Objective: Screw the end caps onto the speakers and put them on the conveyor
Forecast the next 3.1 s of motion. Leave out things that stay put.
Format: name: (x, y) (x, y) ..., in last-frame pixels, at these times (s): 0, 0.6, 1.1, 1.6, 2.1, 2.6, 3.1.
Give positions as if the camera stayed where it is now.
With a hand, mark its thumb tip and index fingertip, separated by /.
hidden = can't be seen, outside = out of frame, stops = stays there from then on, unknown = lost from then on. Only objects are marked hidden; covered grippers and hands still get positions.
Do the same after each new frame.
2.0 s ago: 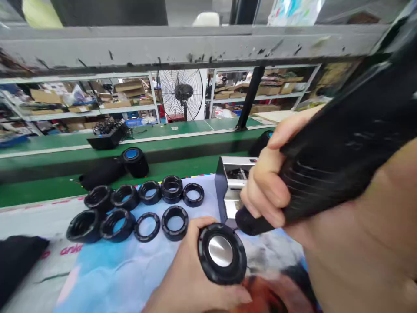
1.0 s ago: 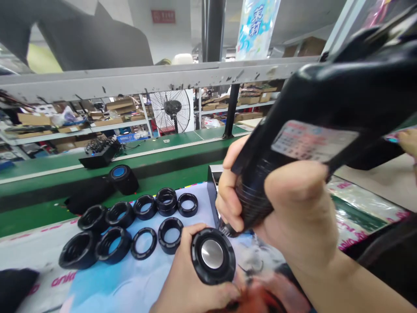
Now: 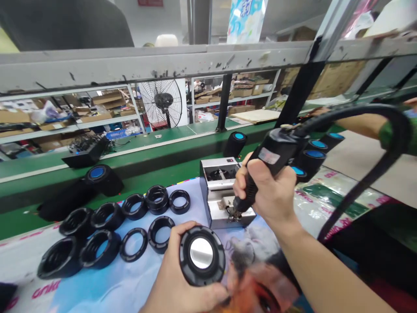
black electric screwdriver: (266, 167) (322, 149) hidden hidden hidden (258, 174) hidden
left hand: (232, 288)/(198, 227) (224, 312)/(191, 226) (226, 307)/(197, 226) unknown

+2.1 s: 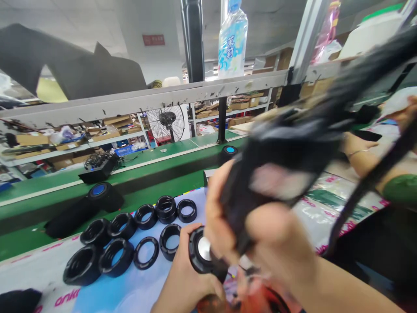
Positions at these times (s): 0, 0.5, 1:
black electric screwdriver: (274, 183) (250, 179) (236, 152)
left hand: (232, 294)/(202, 228) (232, 298)/(198, 228) (239, 289)/(208, 235)
right hand: (230, 217)/(220, 216) (232, 169)/(240, 191) (218, 144)/(217, 204)

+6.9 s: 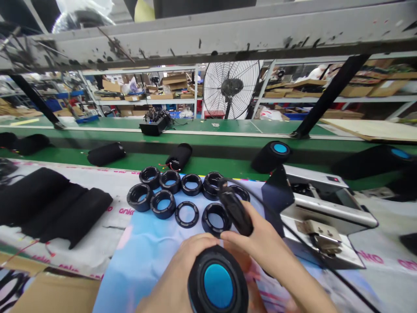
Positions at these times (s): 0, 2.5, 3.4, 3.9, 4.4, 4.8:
black electric screwdriver: (236, 211) (283, 280) (271, 273) (272, 277) (273, 281) (274, 284)
black speaker with blue end: (218, 285) (232, 276) (232, 282) (234, 302) (233, 298) (231, 295)
black ring end cap: (216, 218) (238, 273) (237, 277) (235, 298) (232, 295) (232, 292)
left hand: outside/(218, 245) outside/(213, 236) outside/(218, 228) outside/(230, 248) (241, 285)/(228, 249) outside/(242, 254)
right hand: (225, 230)/(229, 207) (267, 306)/(239, 243) (257, 304)/(235, 241) unknown

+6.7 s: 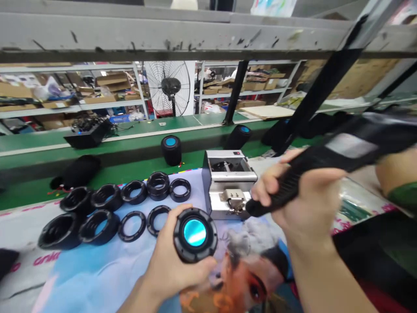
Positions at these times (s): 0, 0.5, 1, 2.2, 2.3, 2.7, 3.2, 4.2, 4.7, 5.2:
black electric screwdriver: (316, 170) (273, 157) (279, 164) (296, 120) (291, 120) (322, 137) (287, 162) hidden (215, 107) (279, 157)
black speaker with blue end: (195, 239) (200, 231) (200, 232) (201, 233) (201, 233) (200, 232) (200, 230) (201, 234) stops
black ring end cap: (195, 235) (201, 228) (200, 229) (202, 229) (202, 230) (201, 229) (201, 227) (202, 231) stops
left hand: (209, 259)/(187, 210) (222, 252)/(195, 203) (218, 250)/(197, 203) (222, 258)/(200, 209) (222, 257)/(202, 208) (220, 256)/(196, 204) (222, 256)/(195, 203) (222, 263)/(198, 206) (223, 265)/(200, 207) (223, 266)/(197, 205)
right hand: (332, 165)/(287, 162) (264, 154)/(251, 162) (271, 160)/(258, 159) unknown

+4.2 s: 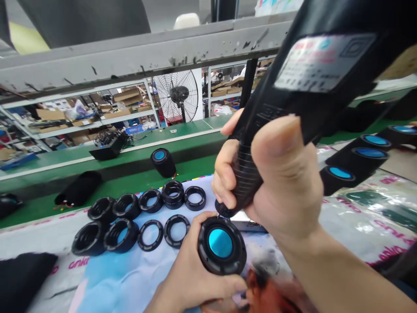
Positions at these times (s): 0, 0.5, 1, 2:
black electric screwdriver: hidden (226, 126) (304, 166) (347, 172)
left hand: (247, 285)/(215, 217) (249, 287)/(218, 218) (248, 288)/(213, 216) (251, 293)/(215, 217)

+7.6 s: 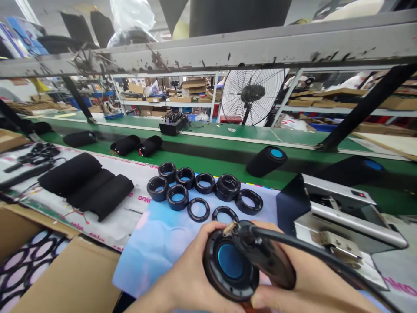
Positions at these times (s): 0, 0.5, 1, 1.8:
black electric screwdriver: (266, 256) (265, 259) (264, 262) outside
black speaker with blue end: (229, 265) (229, 268) (228, 269) (243, 268)
black ring end cap: (232, 263) (231, 264) (231, 265) (244, 266)
left hand: outside/(229, 230) outside/(229, 233) outside/(227, 230) (267, 299)/(237, 229)

